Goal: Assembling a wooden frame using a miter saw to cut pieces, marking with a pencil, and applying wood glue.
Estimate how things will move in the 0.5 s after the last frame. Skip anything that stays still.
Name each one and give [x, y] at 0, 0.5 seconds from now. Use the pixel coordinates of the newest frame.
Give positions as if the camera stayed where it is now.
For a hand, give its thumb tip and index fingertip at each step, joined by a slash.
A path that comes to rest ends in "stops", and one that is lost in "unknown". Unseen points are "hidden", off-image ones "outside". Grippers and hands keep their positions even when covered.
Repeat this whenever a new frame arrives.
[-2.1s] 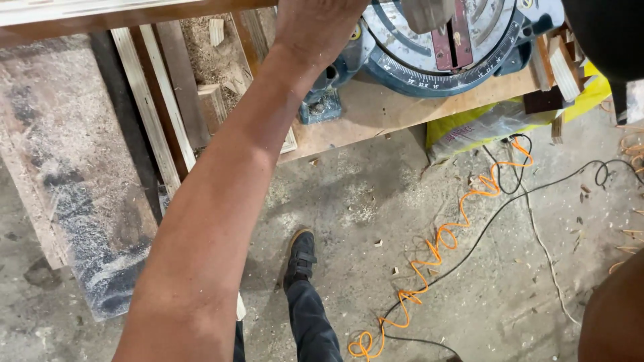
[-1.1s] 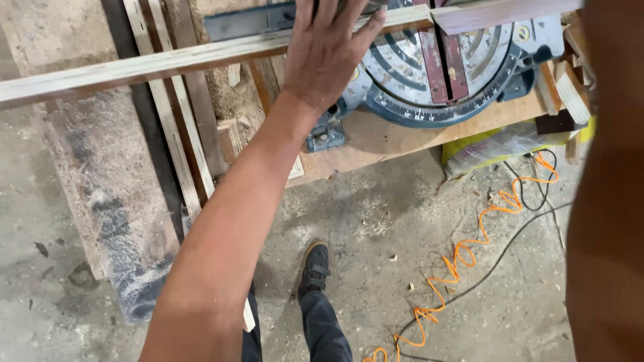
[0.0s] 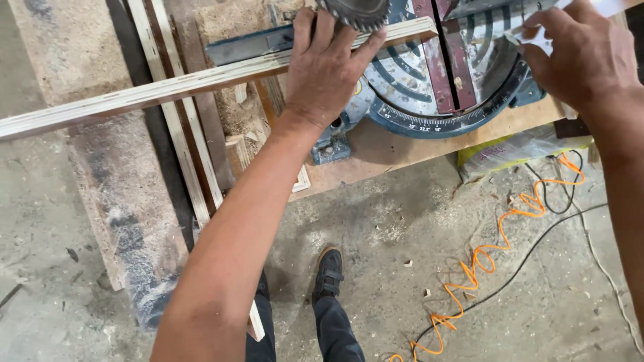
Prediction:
long wood-veneer trim strip: [136, 98] [79, 104]
wood-veneer trim offcut: [604, 8] [522, 34]
right hand: [525, 46]/[530, 31] [403, 48]/[408, 17]

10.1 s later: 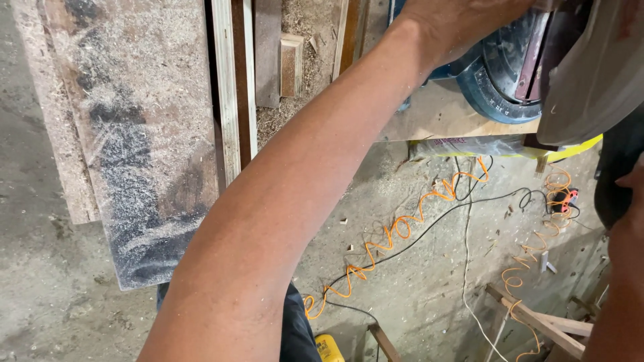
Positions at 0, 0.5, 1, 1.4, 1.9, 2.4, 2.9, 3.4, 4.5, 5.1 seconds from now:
long wood-veneer trim strip: hidden hidden hidden outside outside outside outside hidden hidden [258, 337]
Bosch miter saw: hidden [549, 67] [558, 64] [563, 61] [570, 35] [556, 48] [587, 36] outside hidden outside

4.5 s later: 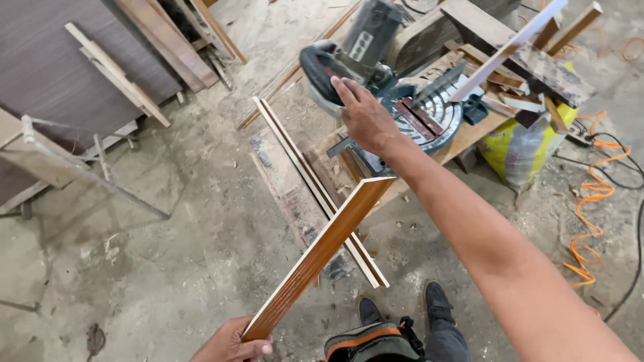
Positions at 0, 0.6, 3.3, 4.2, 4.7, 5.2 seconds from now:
long wood-veneer trim strip: [260, 324] [373, 273] outside outside outside outside
Bosch miter saw: [387, 101] [430, 94] hidden hidden hidden hidden
left hand: [272, 345]/[267, 341] [374, 300]/[369, 292] outside outside outside outside
right hand: [344, 112]/[338, 77] [563, 287]/[557, 275] outside unknown

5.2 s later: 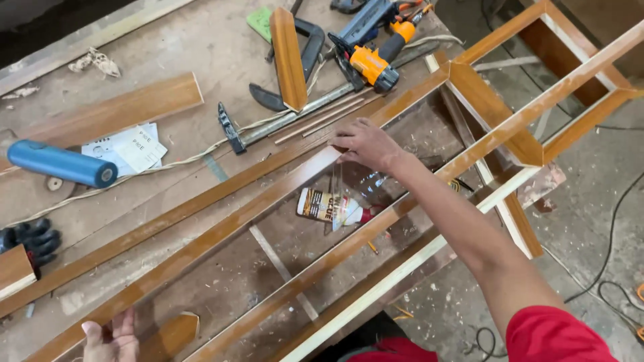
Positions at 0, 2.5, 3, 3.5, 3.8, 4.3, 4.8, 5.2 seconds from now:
long wood-veneer trim strip: [231, 224] [198, 246] [195, 246] [175, 259] [129, 295] [70, 334] outside outside
left hand: [81, 321]/[89, 306] [112, 300]/[126, 296] [115, 300]/[131, 293] [106, 302]/[120, 298] [134, 284]/[148, 277] [111, 296]/[129, 282] [139, 332]/[150, 327] outside

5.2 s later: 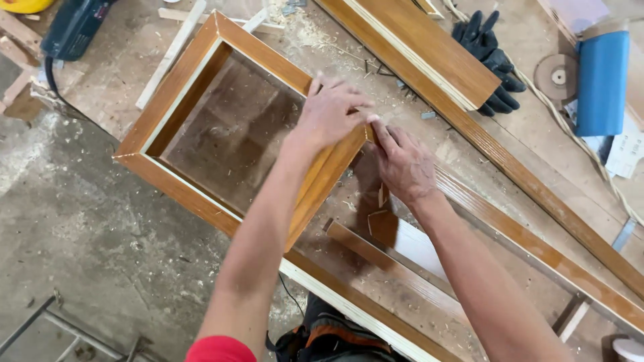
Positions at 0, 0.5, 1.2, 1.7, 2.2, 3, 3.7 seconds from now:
long wood-veneer trim strip: [548, 256] [558, 257] [565, 266] [568, 265] [565, 267] [569, 266] [577, 275]
left hand: [371, 114]/[370, 102] [369, 119]/[366, 113] [364, 140]/[322, 88] [356, 166]/[328, 139] [356, 168]/[326, 140] [359, 162]/[329, 142] [363, 162]/[335, 107]
right hand: [372, 147]/[377, 117] [380, 150]/[385, 122] [382, 149]/[386, 122] [380, 150]/[387, 124] [380, 152]/[386, 125] [387, 150]/[373, 125] [390, 151]/[374, 127]

